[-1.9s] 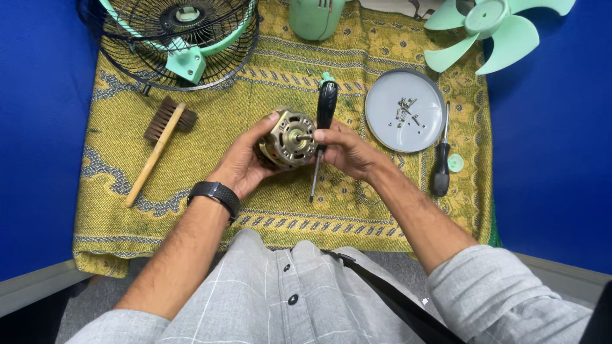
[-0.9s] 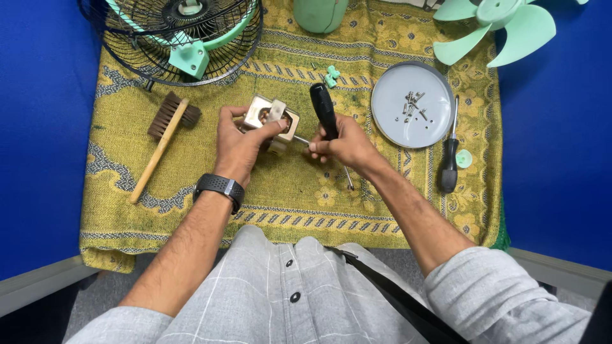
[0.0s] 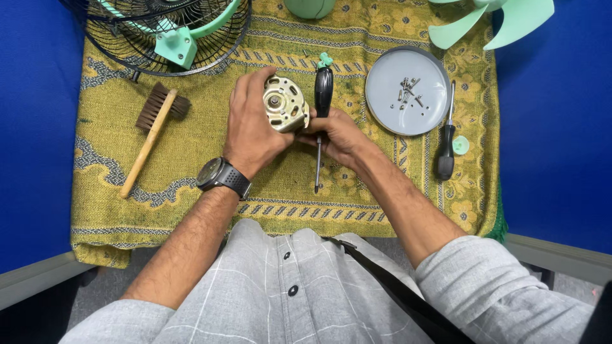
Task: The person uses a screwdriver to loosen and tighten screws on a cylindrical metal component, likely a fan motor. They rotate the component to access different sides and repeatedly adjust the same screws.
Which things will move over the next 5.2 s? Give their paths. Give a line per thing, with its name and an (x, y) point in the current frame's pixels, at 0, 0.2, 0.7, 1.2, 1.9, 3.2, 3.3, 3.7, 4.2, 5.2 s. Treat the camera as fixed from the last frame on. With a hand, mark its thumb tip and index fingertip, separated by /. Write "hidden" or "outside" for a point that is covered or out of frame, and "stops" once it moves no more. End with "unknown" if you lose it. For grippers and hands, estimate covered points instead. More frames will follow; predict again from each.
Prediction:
cylindrical metal fan motor: (284, 105) (275, 101) (288, 115) (287, 122) (250, 110) (241, 109) (242, 109) (246, 116) (246, 110) (240, 107)
large black-handled screwdriver: (320, 126) (325, 124) (323, 132) (324, 132) (355, 101) (336, 122) (335, 125) (335, 130) stops
left hand: (288, 133)/(271, 70) (288, 129)/(261, 68) (283, 107)/(269, 77) (266, 101)/(288, 98) (252, 101)/(226, 98) (251, 99)/(218, 100) (252, 100)/(219, 99) (258, 108)/(226, 104) (264, 99)/(224, 94) (261, 101)/(212, 91)
right hand: (306, 127)/(307, 120) (305, 114)/(309, 116) (308, 116)/(294, 116) (306, 126)/(296, 123) (370, 92)/(361, 101) (359, 134)/(360, 107) (356, 140)/(358, 111) (356, 146)/(359, 117) (358, 154)/(360, 127) (351, 146)/(351, 123)

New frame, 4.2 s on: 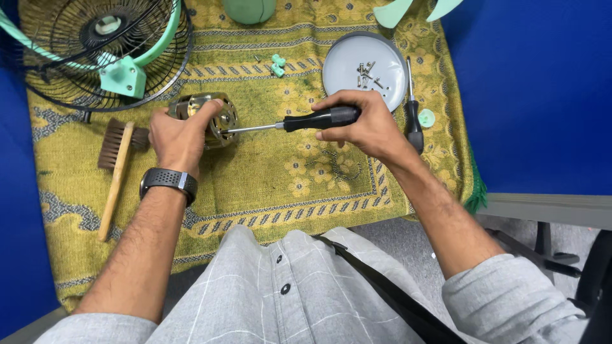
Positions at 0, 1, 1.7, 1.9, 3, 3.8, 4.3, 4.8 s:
left hand: (219, 105)/(180, 109) (218, 108)/(169, 109) (219, 108)/(167, 109) (220, 106)/(165, 107) (220, 105)/(162, 104) (223, 108)/(170, 107) (223, 109)/(170, 107) (216, 115)/(184, 99)
right hand: (322, 138)/(318, 112) (308, 130)/(304, 109) (313, 125)/(310, 114) (315, 112)/(312, 128) (309, 131)/(306, 130) (312, 106)/(306, 109) (310, 116)/(318, 111) (330, 95)/(327, 110)

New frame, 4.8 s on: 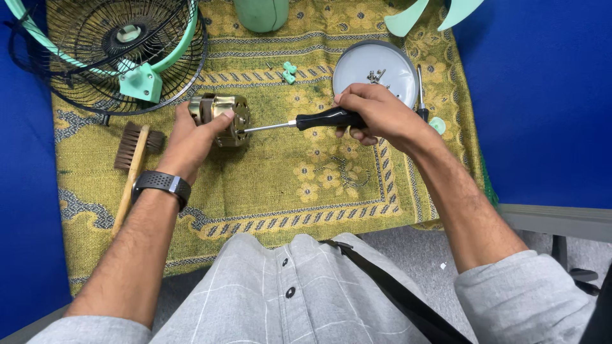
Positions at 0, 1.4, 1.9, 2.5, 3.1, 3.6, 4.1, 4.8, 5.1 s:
large black-handled screwdriver: (310, 120) (314, 105) (311, 99) (311, 104) (309, 107) (308, 103) (310, 106) (304, 104) (305, 103)
left hand: (231, 116)/(200, 101) (240, 125)/(192, 104) (241, 124)/(191, 104) (240, 126)/(188, 104) (239, 127)/(184, 106) (239, 128)/(185, 106) (237, 127)/(189, 108) (235, 124)/(185, 106) (236, 135)/(187, 106)
right hand: (342, 97)/(339, 112) (347, 78)/(348, 98) (341, 89)/(340, 80) (350, 103)/(353, 91) (341, 88)/(341, 91) (343, 71)/(346, 91) (349, 72)/(340, 92) (332, 97)/(334, 86) (348, 75)/(345, 89)

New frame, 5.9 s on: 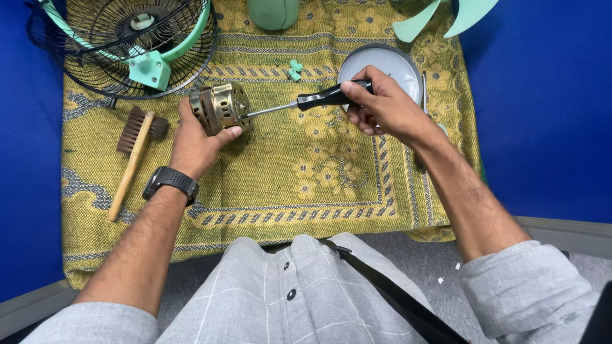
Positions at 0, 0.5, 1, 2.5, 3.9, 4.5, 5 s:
left hand: (238, 132)/(192, 98) (239, 132)/(192, 98) (240, 120)/(194, 103) (246, 123)/(197, 106) (248, 120)/(192, 102) (245, 116)/(193, 104) (241, 113)/(191, 105)
right hand: (348, 84)/(352, 93) (353, 113)/(346, 97) (358, 116)/(351, 96) (355, 62)/(353, 84) (360, 69)/(363, 86) (361, 77)/(359, 88) (366, 94)/(359, 88)

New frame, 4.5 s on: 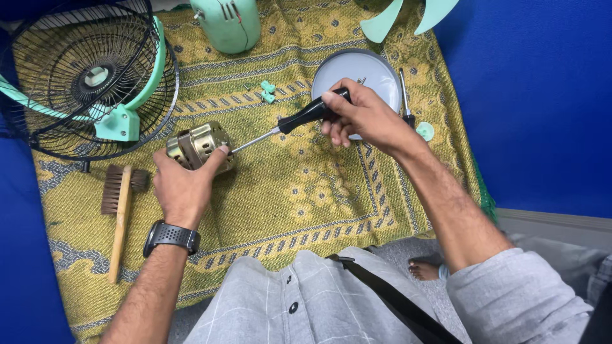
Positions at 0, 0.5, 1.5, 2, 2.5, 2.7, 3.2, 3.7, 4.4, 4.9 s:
cylindrical metal fan motor: (200, 147) (200, 147) (210, 142) (212, 143) (209, 143) (211, 142) (209, 142) (208, 138) (212, 142) (212, 142)
large black-handled screwdriver: (290, 122) (291, 128) (302, 133) (303, 130) (300, 129) (299, 125) (302, 139) (301, 138) (301, 132) (300, 129)
left hand: (224, 152)/(171, 149) (219, 150)/(170, 150) (222, 148)/(178, 140) (225, 151)/(180, 136) (223, 150)/(180, 138) (222, 150)/(180, 138) (222, 150)/(177, 137) (221, 148)/(179, 136) (233, 145)/(170, 136) (232, 145)/(173, 137)
right hand: (328, 96)/(329, 105) (336, 111)/(329, 105) (342, 112)/(333, 118) (344, 121)/(338, 104) (340, 108)/(342, 121) (334, 108)/(334, 107) (332, 148)/(336, 126) (331, 122)/(333, 135) (338, 129)/(337, 116) (348, 115)/(342, 108)

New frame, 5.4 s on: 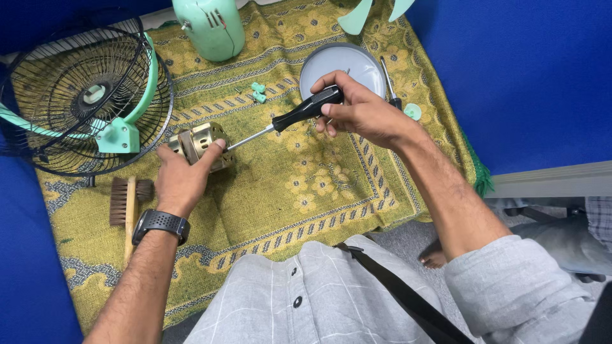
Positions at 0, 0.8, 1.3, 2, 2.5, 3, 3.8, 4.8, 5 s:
cylindrical metal fan motor: (200, 147) (196, 146) (193, 147) (193, 146) (195, 143) (196, 144) (200, 141) (259, 137) (252, 137)
large black-handled screwdriver: (284, 120) (282, 120) (281, 122) (280, 120) (283, 120) (283, 122) (309, 100) (303, 111) (293, 113)
left hand: (221, 146)/(166, 147) (224, 160)/(163, 145) (219, 156)/(162, 148) (219, 155)/(166, 147) (221, 154)/(165, 147) (220, 154)/(165, 147) (229, 153)/(170, 150) (253, 150)/(260, 130) (243, 149)/(255, 132)
right hand: (325, 105)/(315, 93) (319, 94)/(321, 103) (319, 107)/(316, 100) (323, 100)/(318, 97) (317, 110)/(308, 100) (322, 102)/(321, 113) (342, 93)/(343, 106) (288, 126)/(288, 128) (272, 134)/(280, 125)

